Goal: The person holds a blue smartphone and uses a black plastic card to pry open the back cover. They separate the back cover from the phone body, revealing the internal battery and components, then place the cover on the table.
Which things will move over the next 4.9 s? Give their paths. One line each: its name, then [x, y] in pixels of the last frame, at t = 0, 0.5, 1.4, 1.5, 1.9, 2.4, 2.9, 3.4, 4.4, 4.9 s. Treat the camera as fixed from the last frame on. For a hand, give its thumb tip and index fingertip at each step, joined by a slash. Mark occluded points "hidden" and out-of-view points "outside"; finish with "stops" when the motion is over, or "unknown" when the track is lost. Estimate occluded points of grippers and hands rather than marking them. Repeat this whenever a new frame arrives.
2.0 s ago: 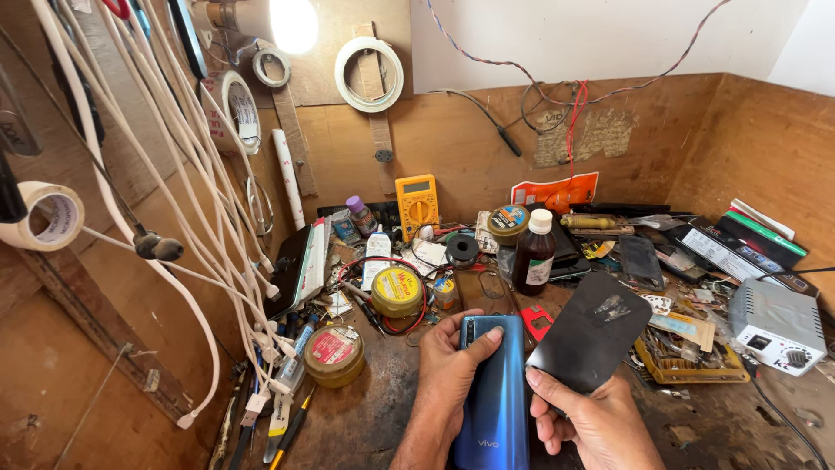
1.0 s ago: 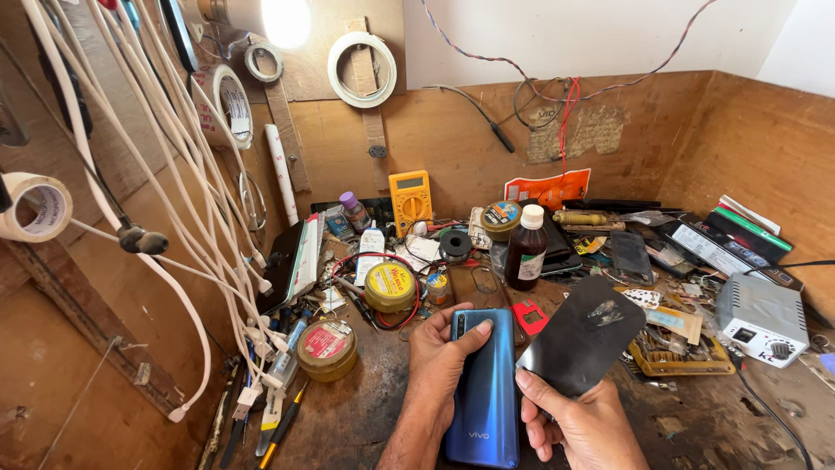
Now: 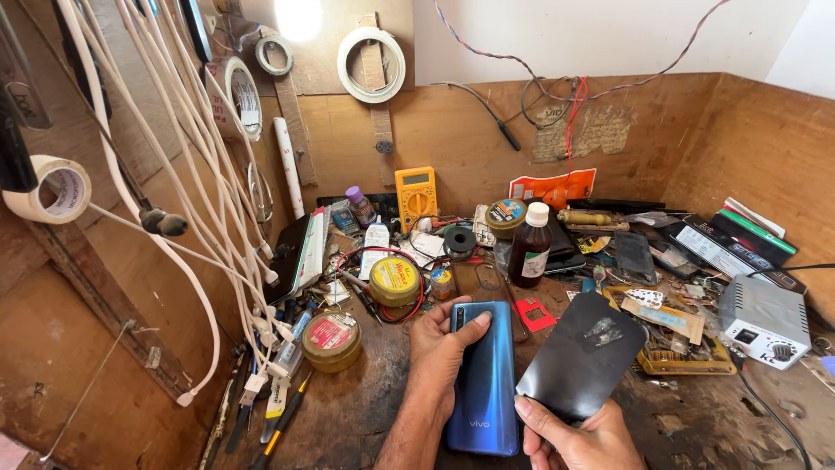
blue smartphone (body with battery): [481, 377] [481, 377] [472, 340] [473, 337] [477, 340] [485, 347] [497, 359] [506, 366] [501, 341] [496, 341]
blue phone back cover: [481, 377] [481, 377] [472, 340] [473, 337] [477, 340] [485, 347] [497, 359] [506, 366] [502, 340] [497, 341]
black plastic card: [582, 355] [583, 363] [570, 340] [569, 339] [568, 332] [569, 314] [577, 287] [576, 286] [614, 307] [614, 307]
left hand: [486, 319]/[471, 297] [486, 319]/[471, 298] [468, 288]/[460, 282] [468, 287]/[460, 282] [454, 284]/[461, 282] [449, 284]/[471, 281] [452, 287]/[489, 297] [464, 293]/[523, 308] [442, 282]/[505, 285] [442, 284]/[506, 286]
right hand: [517, 398]/[525, 413] [519, 406]/[526, 425] [514, 386]/[521, 398] [512, 381]/[520, 395] [522, 373]/[531, 395] [522, 353]/[530, 373] [533, 326]/[533, 343] [537, 320]/[537, 339] [555, 387]/[562, 374] [525, 404]/[522, 391]

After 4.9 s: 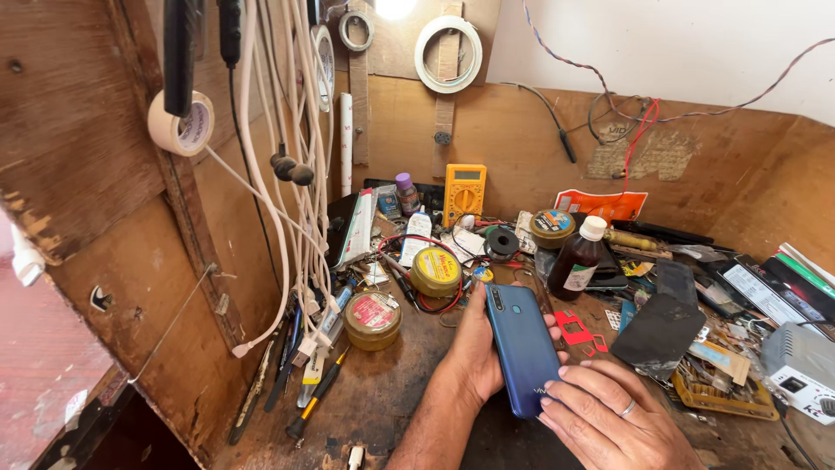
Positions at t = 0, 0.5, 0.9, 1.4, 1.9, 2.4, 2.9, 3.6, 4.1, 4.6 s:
blue smartphone (body with battery): [523, 349] [523, 347] [525, 342] [535, 333] [535, 328] [531, 325] [534, 323] [534, 324] [525, 318] [532, 320]
blue phone back cover: [524, 349] [525, 347] [529, 340] [538, 331] [538, 328] [534, 325] [537, 323] [539, 322] [535, 312] [542, 315]
left hand: [472, 284]/[536, 296] [477, 284]/[526, 288] [485, 286]/[526, 290] [513, 285]/[538, 302] [543, 322]/[524, 283] [545, 322]/[519, 283] [553, 341]/[521, 280] [553, 344]/[534, 280] [534, 329]/[530, 282] [539, 331]/[531, 278]
right hand: [551, 416]/[551, 401] [547, 408]/[547, 389] [548, 393]/[558, 365] [580, 386]/[588, 358] [579, 378]/[594, 354] [576, 381]/[596, 338] [567, 372]/[580, 328] [570, 368]/[589, 326] [561, 362]/[564, 322] [576, 358]/[573, 323]

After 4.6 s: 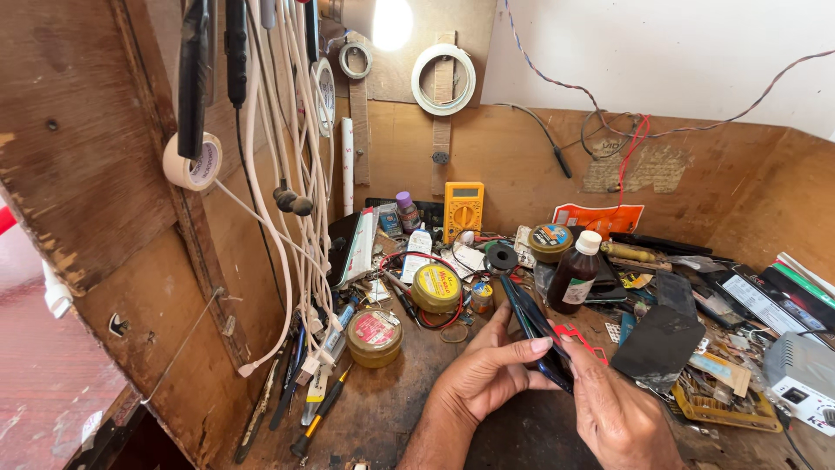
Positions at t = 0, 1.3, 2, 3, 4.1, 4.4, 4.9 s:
blue smartphone (body with battery): [534, 334] [536, 339] [541, 345] [538, 352] [540, 355] [533, 351] [532, 352]
blue phone back cover: [543, 329] [545, 332] [549, 338] [555, 331] [564, 337] [552, 348] [556, 350]
left hand: [541, 345]/[532, 292] [538, 329]/[537, 296] [550, 343]/[539, 301] [542, 352]/[548, 314] [544, 356]/[548, 315] [539, 350]/[543, 311] [543, 356]/[550, 313]
right hand: [578, 372]/[574, 337] [582, 370]/[581, 343] [568, 370]/[574, 331] [567, 357]/[571, 328] [572, 365]/[586, 320] [567, 398]/[558, 343] [579, 403]/[562, 350]

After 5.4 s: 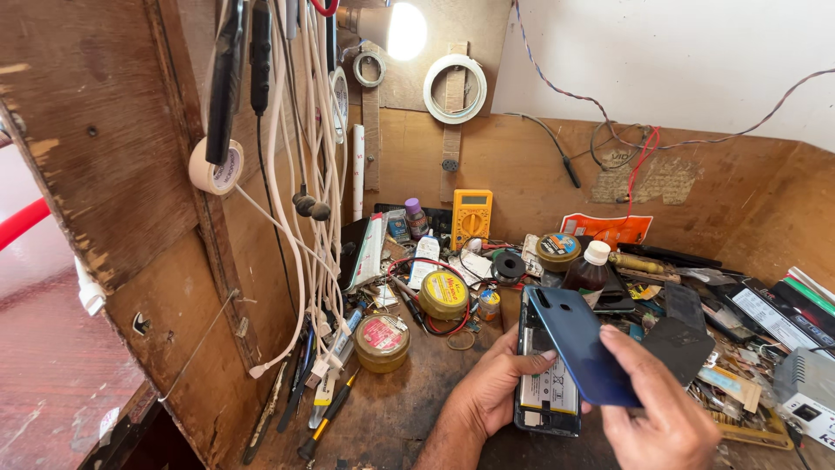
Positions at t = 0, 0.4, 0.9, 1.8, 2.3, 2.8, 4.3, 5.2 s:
blue smartphone (body with battery): [548, 364] [551, 371] [553, 377] [559, 394] [562, 395] [566, 397] [578, 397] [580, 400]
blue phone back cover: [583, 345] [611, 318] [624, 301] [656, 290] [654, 282] [659, 283] [672, 286] [680, 259]
left hand: [554, 358]/[560, 327] [558, 363]/[572, 327] [561, 369]/[576, 338] [570, 389]/[597, 364] [572, 391]/[599, 366] [574, 402]/[597, 367] [587, 415]/[601, 369] [589, 417]/[606, 373]
right hand: [604, 377]/[612, 330] [628, 324]/[652, 292] [638, 307]/[666, 276] [655, 300]/[656, 290] [660, 285]/[662, 284] [664, 281]/[666, 282] [676, 281]/[682, 285] [680, 257]/[686, 261]

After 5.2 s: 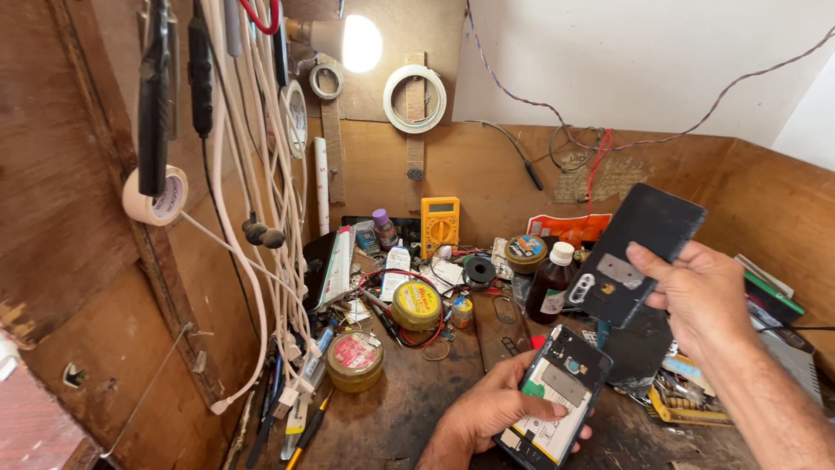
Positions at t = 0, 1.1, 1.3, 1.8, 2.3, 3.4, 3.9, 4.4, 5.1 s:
blue smartphone (body with battery): [553, 398] [549, 398] [547, 398] [544, 397] [541, 399] [536, 387] [544, 391] [545, 395] [547, 398]
blue phone back cover: [637, 255] [630, 259] [693, 204] [683, 335] [658, 357] [614, 369] stops
left hand: [562, 415]/[576, 370] [560, 411]/[571, 370] [556, 410]/[567, 369] [556, 407]/[560, 367] [554, 407]/[560, 364] [510, 337]/[567, 355] [519, 338]/[570, 362] [524, 340]/[571, 360] [529, 343]/[565, 350]
right hand: [637, 252]/[642, 255] [630, 253]/[637, 251] [684, 222]/[694, 212] [690, 318]/[696, 319] [667, 339]/[682, 335] [604, 332]/[598, 324] [552, 316]/[549, 314] [553, 311]/[550, 317] [552, 315]/[553, 322]

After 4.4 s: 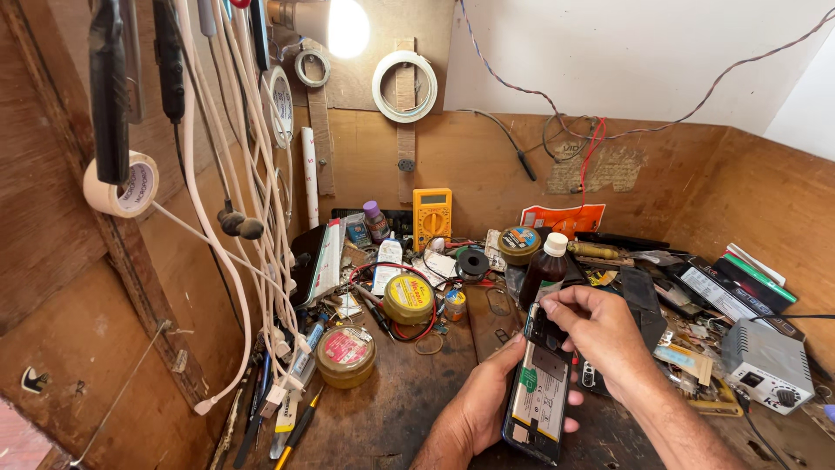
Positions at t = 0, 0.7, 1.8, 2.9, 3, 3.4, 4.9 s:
right hand: [547, 302]/[543, 307] [546, 305]/[547, 312] [596, 297]/[599, 300] [547, 308]/[553, 311] [546, 307]/[553, 310] [548, 315]/[554, 317] [548, 328]/[556, 319]

